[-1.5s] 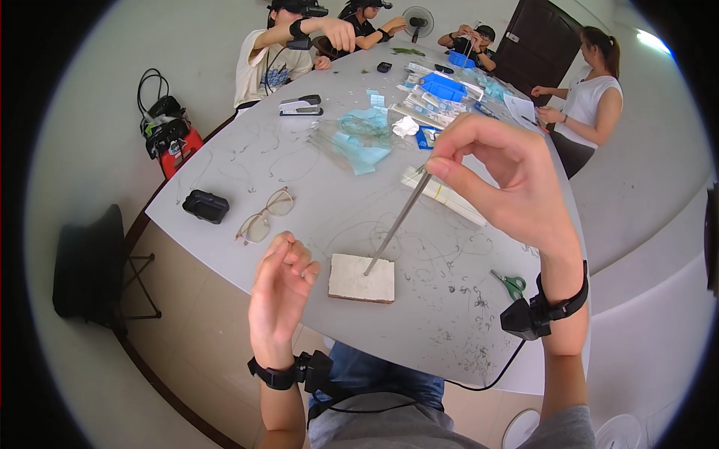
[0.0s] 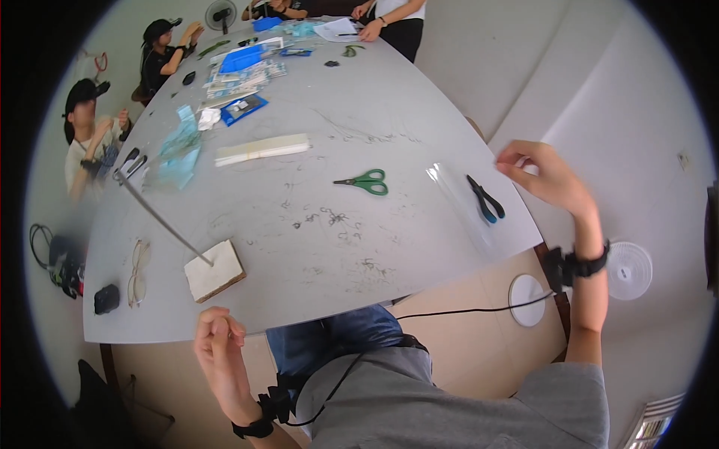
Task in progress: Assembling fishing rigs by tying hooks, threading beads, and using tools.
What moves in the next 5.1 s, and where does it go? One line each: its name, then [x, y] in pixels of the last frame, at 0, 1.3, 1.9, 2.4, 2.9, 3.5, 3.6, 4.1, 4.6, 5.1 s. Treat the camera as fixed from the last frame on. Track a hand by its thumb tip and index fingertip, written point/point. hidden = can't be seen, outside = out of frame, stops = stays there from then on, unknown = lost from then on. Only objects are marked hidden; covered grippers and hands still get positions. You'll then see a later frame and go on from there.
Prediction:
clear plastic sleeve: [463, 208] [464, 210] [462, 208] [462, 208] [473, 191] [425, 226] [461, 220] [304, 184] [134, 105] [107, 108]
left hand: [220, 321]/[225, 311] [259, 311]/[262, 309] [269, 309]/[273, 308] unknown
right hand: [501, 168]/[501, 167] [447, 175]/[455, 164] [446, 176]/[452, 161] [449, 174]/[450, 162] [466, 160]/[471, 153] [453, 219]/[457, 210] [491, 200]/[491, 195] [328, 126]/[311, 116] [114, 80]/[120, 79] [82, 84]/[92, 92]

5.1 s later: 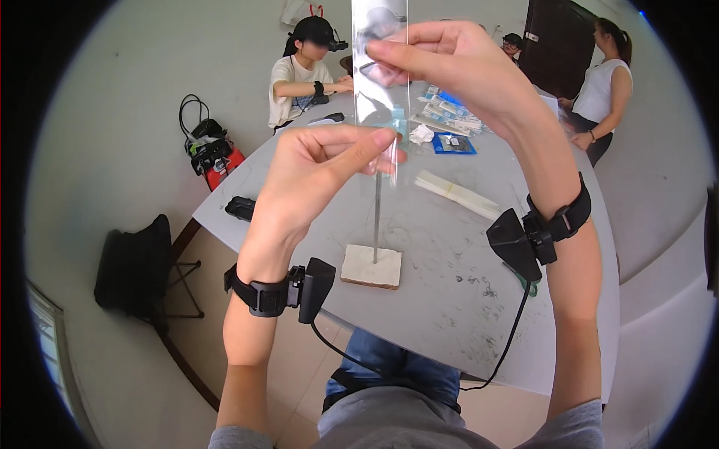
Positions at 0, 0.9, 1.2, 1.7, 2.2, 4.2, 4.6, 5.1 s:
clear plastic sleeve: [380, 84] [360, 84] [365, 83] [368, 95] [361, 89] [525, 102] [531, 107] [539, 110]
left hand: [385, 136]/[394, 140] [363, 98]/[370, 100] [371, 105]/[378, 104] [378, 140]/[384, 137] [372, 125]/[384, 126] [364, 176]/[367, 165] [377, 177]/[378, 170] [373, 178]/[374, 171]
right hand: [380, 49]/[375, 59] [379, 177]/[376, 163] [376, 177]/[379, 169] [390, 196]/[392, 172] [397, 209]/[397, 176] [541, 87]/[521, 80] [546, 93]/[524, 88] [552, 97]/[531, 95]

